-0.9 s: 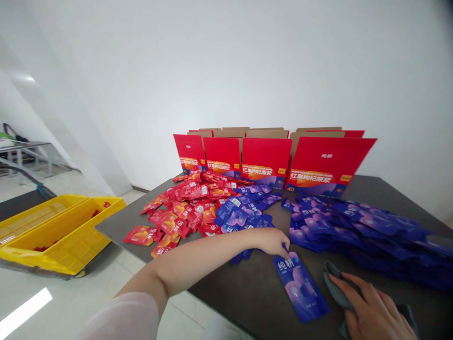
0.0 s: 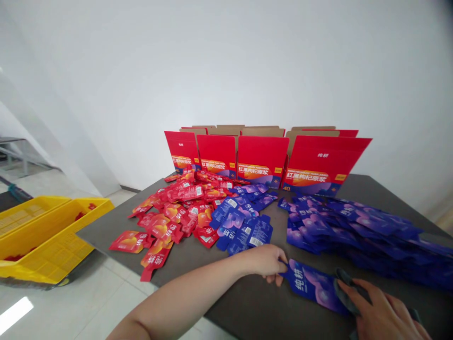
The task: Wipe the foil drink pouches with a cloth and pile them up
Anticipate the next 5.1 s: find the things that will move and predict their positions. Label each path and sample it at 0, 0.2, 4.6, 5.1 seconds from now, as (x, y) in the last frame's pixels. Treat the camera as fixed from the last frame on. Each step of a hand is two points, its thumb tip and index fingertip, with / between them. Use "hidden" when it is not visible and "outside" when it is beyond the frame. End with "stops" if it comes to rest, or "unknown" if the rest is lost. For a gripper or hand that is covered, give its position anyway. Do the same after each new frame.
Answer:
blue foil drink pouch: (316, 286) (307, 284) hidden hidden
blue foil drink pouch: (258, 233) (258, 233) (258, 247) (309, 274)
left hand: (284, 274)/(288, 281) (285, 275)/(288, 281) (268, 225)/(272, 227) (279, 265)/(287, 274)

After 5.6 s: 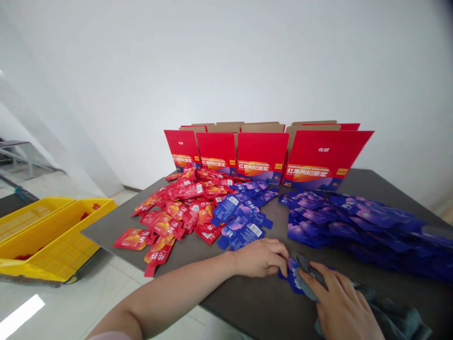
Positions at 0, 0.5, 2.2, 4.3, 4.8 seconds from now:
grey cloth: (309, 278) (349, 287) (308, 278) hidden (306, 275)
blue foil drink pouch: (303, 280) (316, 281) (301, 278) (312, 285) (307, 267)
left hand: (281, 272)/(285, 280) (281, 268)/(286, 274) (283, 268)/(285, 267) (279, 258)/(276, 266) (279, 260)/(275, 266)
right hand: (328, 298)/(299, 274) (360, 296)/(339, 274) (328, 297)/(300, 270) unknown

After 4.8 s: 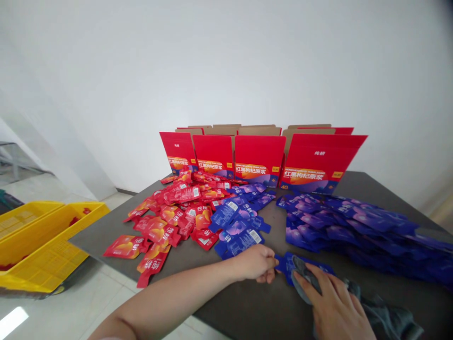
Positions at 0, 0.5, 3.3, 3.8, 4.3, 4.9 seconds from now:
grey cloth: (304, 280) (321, 282) hidden hidden hidden (347, 286)
blue foil drink pouch: (306, 272) (307, 276) (301, 200) hidden hidden hidden
blue foil drink pouch: hidden hidden hidden (258, 225) (298, 231) (317, 294)
left hand: (278, 265)/(274, 271) (274, 272)/(277, 278) (288, 197)/(297, 195) (255, 229)/(263, 224) (287, 225)/(287, 224) (289, 278)/(288, 275)
right hand: (323, 301)/(295, 275) (342, 305)/(313, 274) unknown

